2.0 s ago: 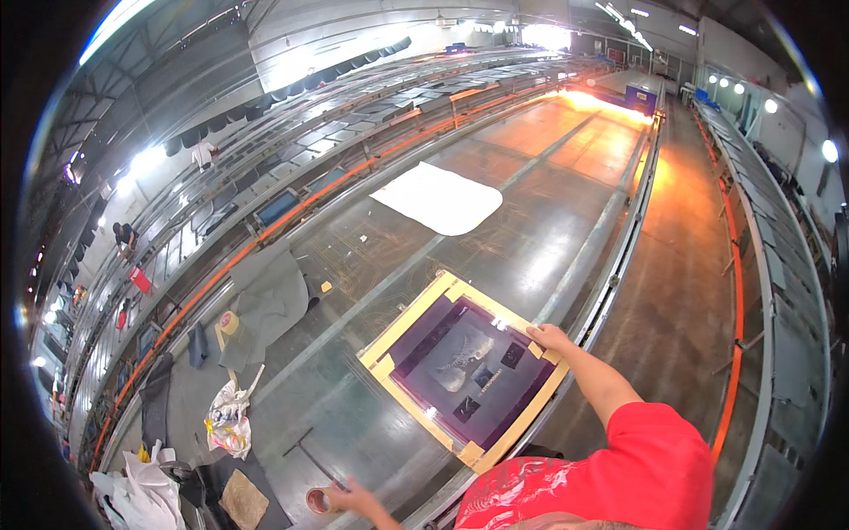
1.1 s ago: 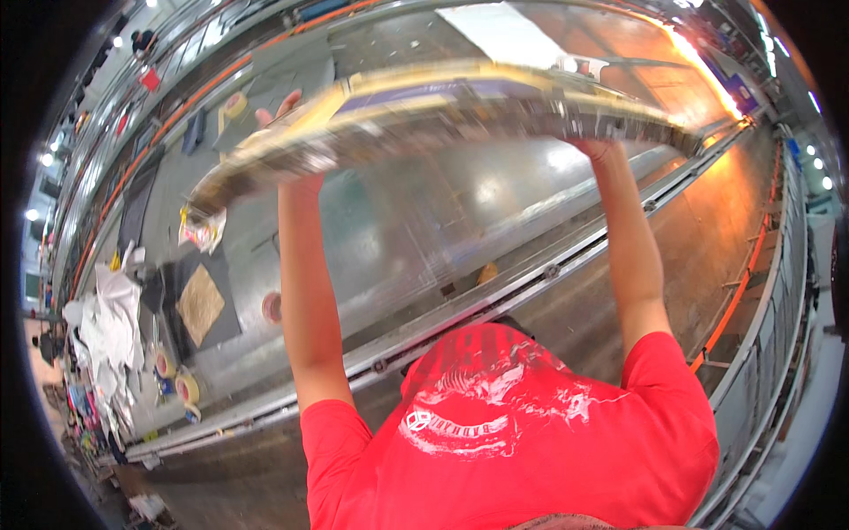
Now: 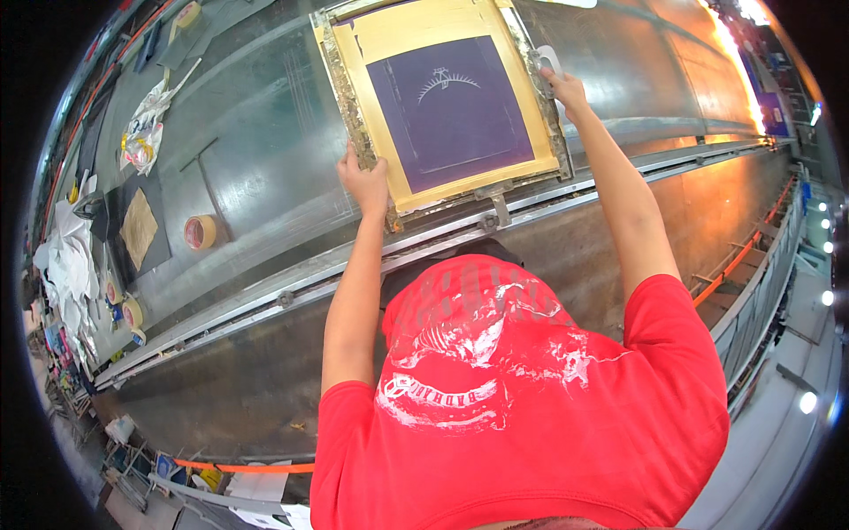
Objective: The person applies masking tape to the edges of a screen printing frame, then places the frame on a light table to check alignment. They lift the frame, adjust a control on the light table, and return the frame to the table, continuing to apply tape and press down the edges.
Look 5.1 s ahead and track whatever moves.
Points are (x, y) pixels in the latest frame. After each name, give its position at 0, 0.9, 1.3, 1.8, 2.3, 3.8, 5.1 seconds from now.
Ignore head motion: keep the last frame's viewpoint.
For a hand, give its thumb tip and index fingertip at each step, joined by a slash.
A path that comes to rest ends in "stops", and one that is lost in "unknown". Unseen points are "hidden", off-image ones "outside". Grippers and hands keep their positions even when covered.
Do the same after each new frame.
left hand: (380, 161)/(347, 142) (377, 176)/(345, 176) (382, 183)/(347, 176) (379, 184)/(343, 177) (381, 152)/(346, 136) (441, 132)/(407, 105) (458, 154)/(427, 122)
right hand: (539, 68)/(539, 73) (518, 89)/(525, 90) (524, 128)/(543, 111) (525, 136)/(528, 127) (495, 86)/(500, 70) (438, 118)/(434, 96) (460, 146)/(454, 120)

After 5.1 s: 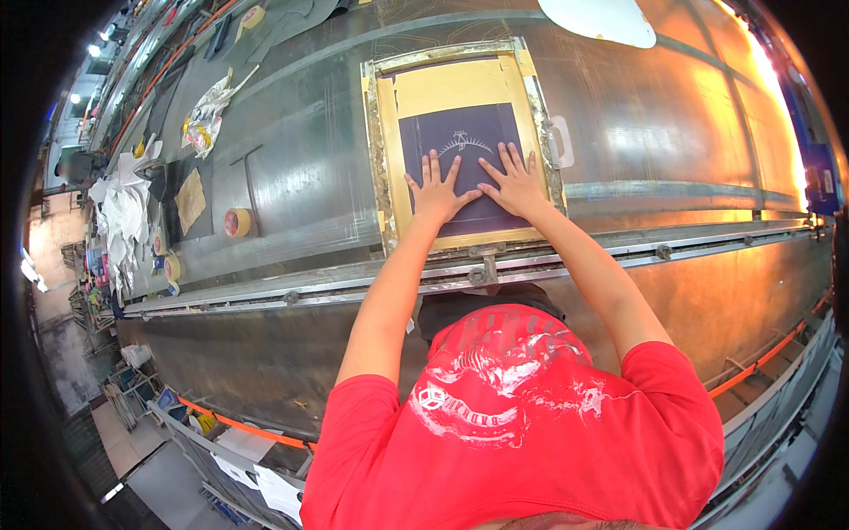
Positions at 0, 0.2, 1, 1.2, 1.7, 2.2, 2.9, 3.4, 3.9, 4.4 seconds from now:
right hand: (483, 189)/(483, 160) (481, 189)/(482, 160) (490, 208)/(489, 178) (492, 200)/(494, 174) (558, 193)/(559, 179) (529, 202)/(528, 187) (502, 181)/(499, 161) (440, 160)/(439, 138) (440, 152)/(440, 134) (519, 215)/(516, 203)

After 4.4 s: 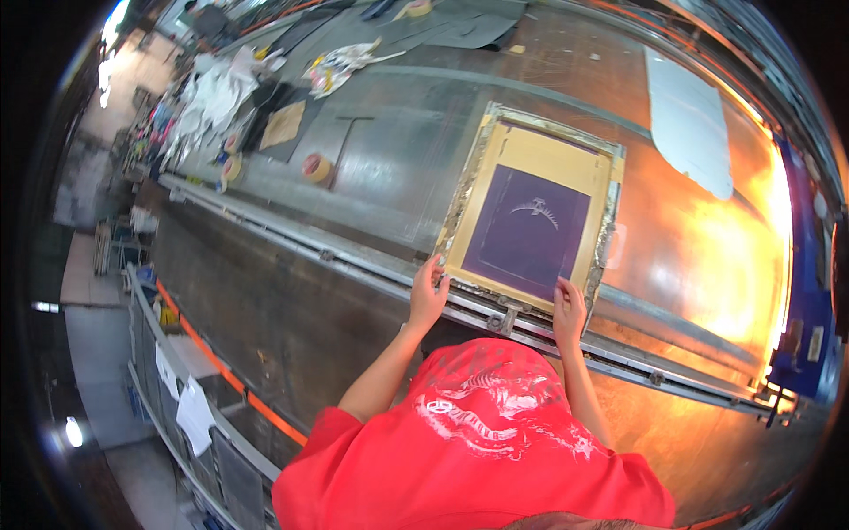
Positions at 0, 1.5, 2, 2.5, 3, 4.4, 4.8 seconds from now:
screen printing frame with purple mesh: (533, 216) (533, 216) (542, 220) (538, 215) (509, 197) (513, 230) (520, 231)
roll of tan tape: (317, 168) (373, 190) (384, 198) stops
left hand: (445, 278)/(438, 257) (372, 199)/(372, 194) (427, 234)/(422, 222) (455, 249)/(441, 227) (431, 228)/(419, 221) (422, 268)/(398, 246) (425, 270)/(400, 249)
right hand: (556, 289)/(559, 278) (430, 287)/(441, 273) (568, 305)/(590, 305) (581, 295)/(602, 295) (565, 282)/(591, 278) (567, 352)/(579, 341) (584, 350)/(593, 344)

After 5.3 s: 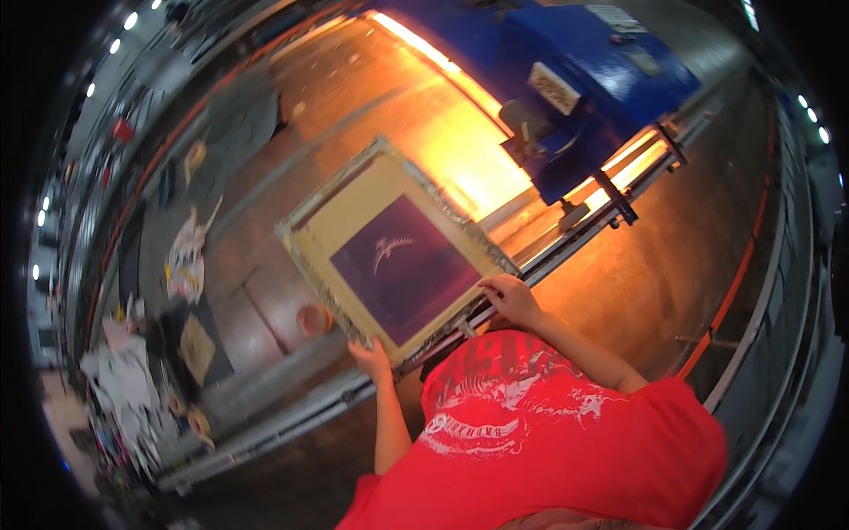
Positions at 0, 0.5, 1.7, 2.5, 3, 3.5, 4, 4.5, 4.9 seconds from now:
screen printing frame with purple mesh: (394, 254) (393, 245) (91, 219) (79, 162) (89, 150) (99, 145) (110, 184) (89, 227) (83, 231)
blue heat dryer unit: (570, 79) (570, 79) (570, 79) (575, 57) (580, 57) (582, 53) (590, 61) stops
left hand: (375, 336)/(351, 338) (376, 326)/(364, 324) (234, 395)/(246, 398) (297, 356)/(270, 341) (294, 341)/(271, 321) (280, 327)/(265, 310) (248, 341)/(242, 319) (228, 362)/(222, 333) (224, 352)/(217, 326)
right hand: (490, 292)/(487, 287) (500, 273)/(493, 268) (572, 252)/(559, 236) (624, 147)/(619, 137) (621, 154)/(625, 144) (620, 147)/(618, 140) (592, 94)/(595, 56) (614, 103)/(622, 74) (627, 88)/(631, 75)

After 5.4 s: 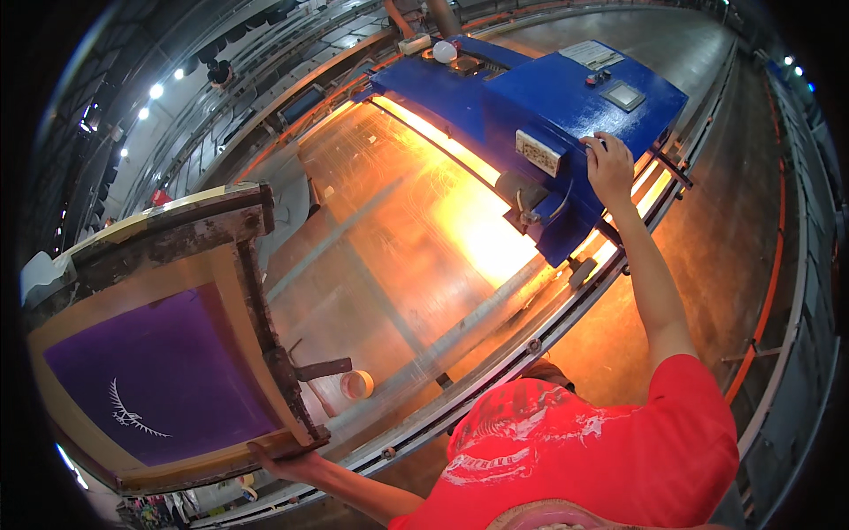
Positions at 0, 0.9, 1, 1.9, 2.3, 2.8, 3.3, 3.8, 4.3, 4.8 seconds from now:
screen printing frame with purple mesh: (146, 371) (157, 383) (154, 381) (156, 367) (162, 367) (172, 368) (173, 386) (171, 438) (182, 463) (156, 498)
blue heat dryer unit: (564, 119) (580, 111) (583, 109) (598, 96) (602, 94) (605, 89) (607, 89) (598, 92) stops
left hand: (247, 446)/(248, 429) (256, 453)/(255, 436) (255, 452)/(255, 436) (296, 444)/(286, 426) unknown
right hand: (591, 149)/(587, 139) (622, 127)/(624, 113) (624, 127)/(626, 113) (630, 110)/(637, 100) (633, 106)/(640, 97) (636, 101)/(642, 93) (636, 100)/(642, 88) (521, 254)/(517, 233) (522, 223)/(512, 212) (519, 262)/(508, 254)

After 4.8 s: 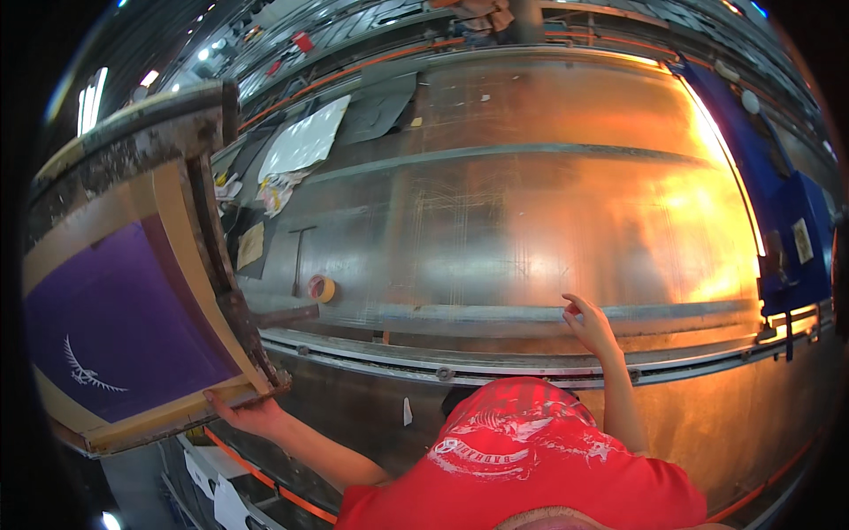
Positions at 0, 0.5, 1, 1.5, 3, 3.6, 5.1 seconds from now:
screen printing frame with purple mesh: (113, 318) (165, 289) (401, 255) (450, 251) (485, 237) (481, 267) (485, 272)
left hand: (206, 394)/(203, 377) (234, 372)/(240, 356) (357, 327)/(347, 320) (393, 308)/(385, 298) (430, 292)/(422, 292) (422, 317)/(418, 313) (416, 308)/(420, 309)
right hand: (567, 314)/(567, 296) (568, 266)/(555, 247) (499, 298)/(501, 290) (526, 298)/(532, 285) (556, 294)/(563, 282) (543, 325)/(552, 312) (551, 324)/(565, 312)

